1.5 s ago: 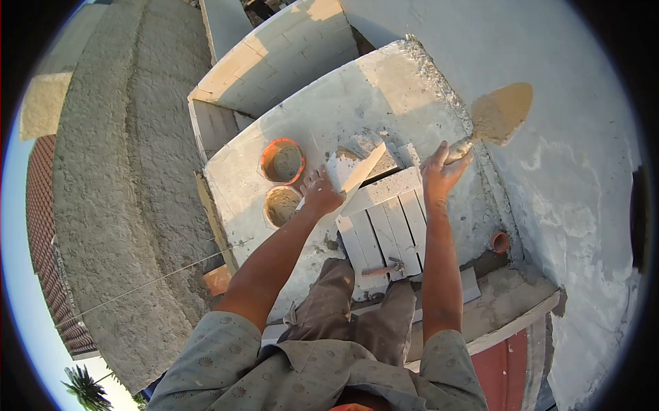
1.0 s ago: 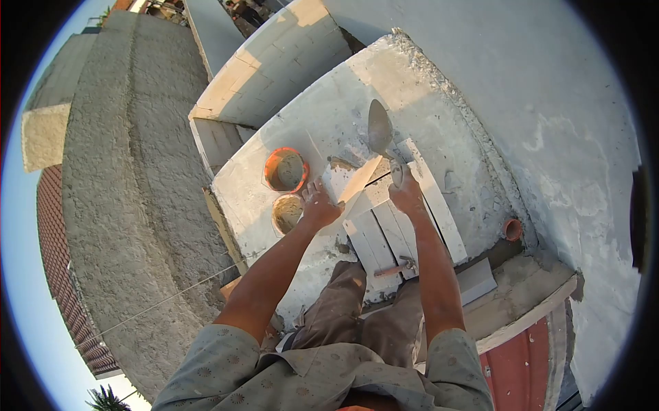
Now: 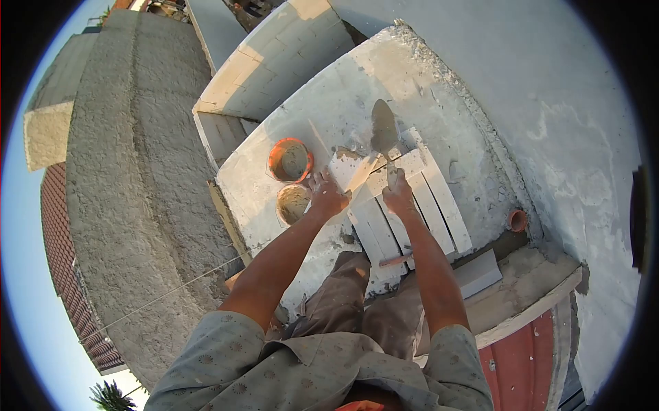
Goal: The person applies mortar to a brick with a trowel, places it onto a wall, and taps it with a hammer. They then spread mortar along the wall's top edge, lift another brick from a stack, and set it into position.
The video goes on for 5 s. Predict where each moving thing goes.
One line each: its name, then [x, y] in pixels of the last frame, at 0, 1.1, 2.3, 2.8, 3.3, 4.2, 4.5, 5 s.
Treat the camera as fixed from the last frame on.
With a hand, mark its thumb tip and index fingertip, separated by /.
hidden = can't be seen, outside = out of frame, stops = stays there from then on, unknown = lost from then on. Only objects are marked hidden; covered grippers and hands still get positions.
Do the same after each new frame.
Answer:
pointed steel trowel with wooden handle: [385, 136] [443, 103] [373, 138] [418, 78] [398, 126] [377, 136] [356, 115] [450, 72]
right hand: [410, 161]/[427, 147] [401, 167]/[418, 151] [423, 153]/[417, 134] [413, 137]/[422, 122] [410, 172]/[426, 153] [403, 179]/[406, 167] [413, 141]/[420, 125] [447, 143]/[451, 131]

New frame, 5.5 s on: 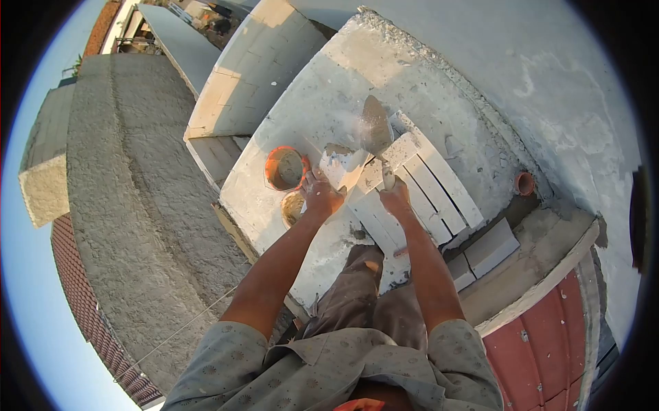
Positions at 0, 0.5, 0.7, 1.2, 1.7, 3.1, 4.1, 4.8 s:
pointed steel trowel with wooden handle: [377, 134] [377, 111] [463, 83] [377, 131] [448, 183] [422, 179] stops
white concrete block with chipped corner: [342, 167] [345, 166] [344, 161] [341, 166] [346, 154] [541, 222] [536, 209] [535, 209]
left hand: [344, 189]/[313, 165] [344, 188]/[314, 163] [343, 191]/[315, 167] [342, 190]/[316, 165] [346, 190]/[316, 164] [423, 154]/[413, 129] [408, 153]/[395, 131] [410, 153]/[396, 132]
right hand: [388, 181]/[391, 176] [401, 159]/[405, 148] [409, 144]/[412, 133] [417, 142]/[418, 129] [410, 216]/[415, 215] [534, 229]/[551, 238] [532, 210]/[547, 222] [530, 212]/[547, 216]

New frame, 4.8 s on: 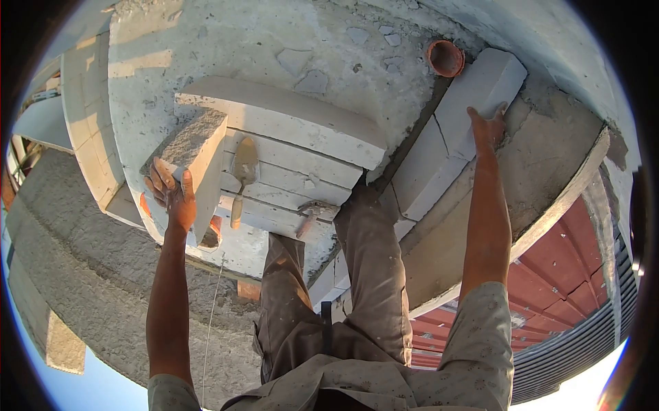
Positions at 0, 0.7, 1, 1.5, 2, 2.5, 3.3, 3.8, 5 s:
pointed steel trowel with wooden handle: [244, 171] [244, 171] [244, 171] [244, 171] [239, 191] hidden hidden [43, 275] [346, 280]
white concrete block with chipped corner: [479, 101] [484, 104] [479, 157] [196, 270] [136, 284] [117, 283] [116, 286] [113, 281] [135, 230]
left hand: [187, 172]/[157, 160] [189, 172]/[156, 160] [191, 171]/[157, 159] [177, 344]/[150, 303] [139, 325]/[110, 302] [107, 317]/[89, 295] [95, 312]/[93, 304] [97, 313]/[85, 296] [147, 278]/[123, 264]
right hand: [470, 109]/[504, 106] [477, 112]/[506, 109] [478, 192]/[514, 177] [235, 284]/[240, 250] [234, 210]/[245, 205] [92, 387]/[66, 377] [96, 343]/[76, 319] [90, 329]/[68, 310] [336, 310]/[352, 299]

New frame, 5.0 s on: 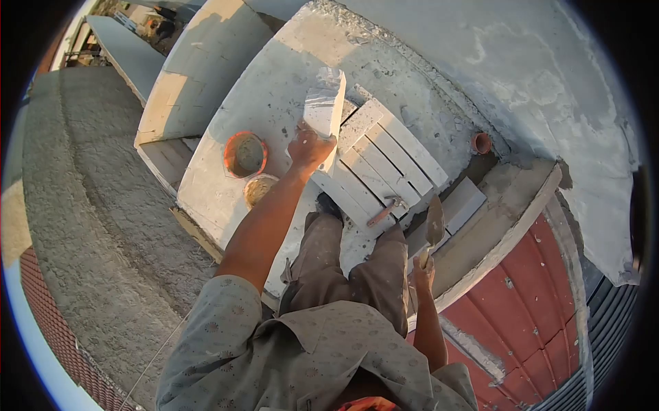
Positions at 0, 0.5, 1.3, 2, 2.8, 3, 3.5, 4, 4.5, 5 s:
pointed steel trowel with wooden handle: [433, 226] [358, 226] [250, 211] [284, 131] [348, 174] [342, 167] [259, 218] [273, 211] [292, 203] [315, 193]
white concrete block with chipped corner: [324, 115] [324, 130] [324, 130] [324, 130] [324, 130] [324, 130] [324, 130] [324, 130] [323, 117] [347, 123]
left hand: [329, 139]/[298, 122] [297, 201]/[278, 191] [268, 293]/[271, 294] [273, 255]/[275, 252] [276, 256]/[277, 254] [273, 257]/[273, 254] [270, 260]/[270, 259] [309, 170]/[296, 163] [338, 115]/[297, 100] [351, 120]/[320, 110]
right hand: [415, 259]/[425, 255] [383, 251]/[387, 240] [272, 219]/[277, 214] [310, 189]/[309, 178] [378, 208]/[381, 194] [370, 202]/[373, 191] [296, 236]/[301, 228] [439, 247]/[441, 239] [415, 308]/[415, 305] [454, 242]/[456, 236]

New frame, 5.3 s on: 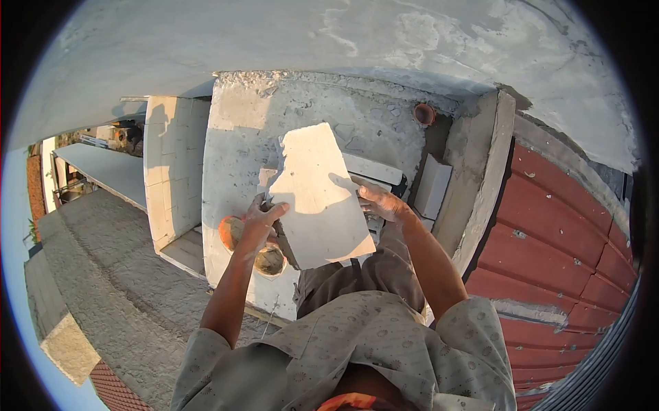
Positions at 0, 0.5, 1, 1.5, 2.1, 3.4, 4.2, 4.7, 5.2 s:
white concrete block with chipped corner: [319, 197] [446, 148] [452, 128] [447, 130] [445, 131] [445, 134] [448, 125] [447, 134] [449, 134]
claw hammer with reddish handle: [360, 230] [360, 230] [360, 230] [360, 230] [360, 230] [361, 230] [442, 124] [429, 97] [449, 107]
left hand: [286, 205]/[277, 197] [335, 163]/[312, 145] [314, 169]/[294, 149] [316, 171]/[296, 148] unknown
right hand: [363, 191]/[355, 184] [444, 143]/[467, 141] [446, 126]/[468, 126] [441, 126]/[459, 127] [442, 129]/[455, 116] [373, 217]/[378, 216] [443, 128]/[441, 123] [438, 102]/[435, 100] [450, 114]/[452, 110]

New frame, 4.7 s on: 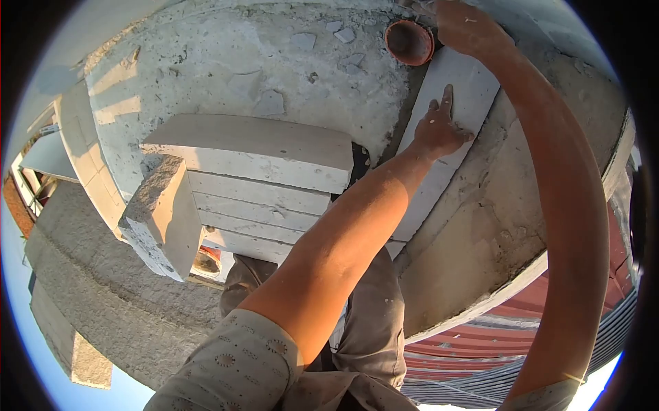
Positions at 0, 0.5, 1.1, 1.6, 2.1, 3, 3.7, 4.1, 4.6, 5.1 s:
claw hammer with reddish handle: [424, 8] [495, 59] [501, 109] [519, 118] [509, 89] [374, 227] [348, 198] [268, 223] stops
left hand: [472, 140]/[441, 87] [465, 143]/[444, 87] [468, 149]/[441, 87] [467, 149]/[440, 88] [464, 148]/[440, 86] [162, 267]/[149, 255] [157, 240]/[132, 236] [161, 279]/[142, 266] [191, 309]/[187, 299] [214, 308]/[215, 300]
right hand: [449, 24]/[441, 17] [498, 88]/[502, 72] [488, 131]/[492, 131] [485, 127]/[490, 127] [495, 101]/[496, 108] [364, 243]/[361, 241] [347, 227]/[361, 208] [275, 248]/[279, 229] [237, 285]/[241, 271] [278, 377]/[281, 374]

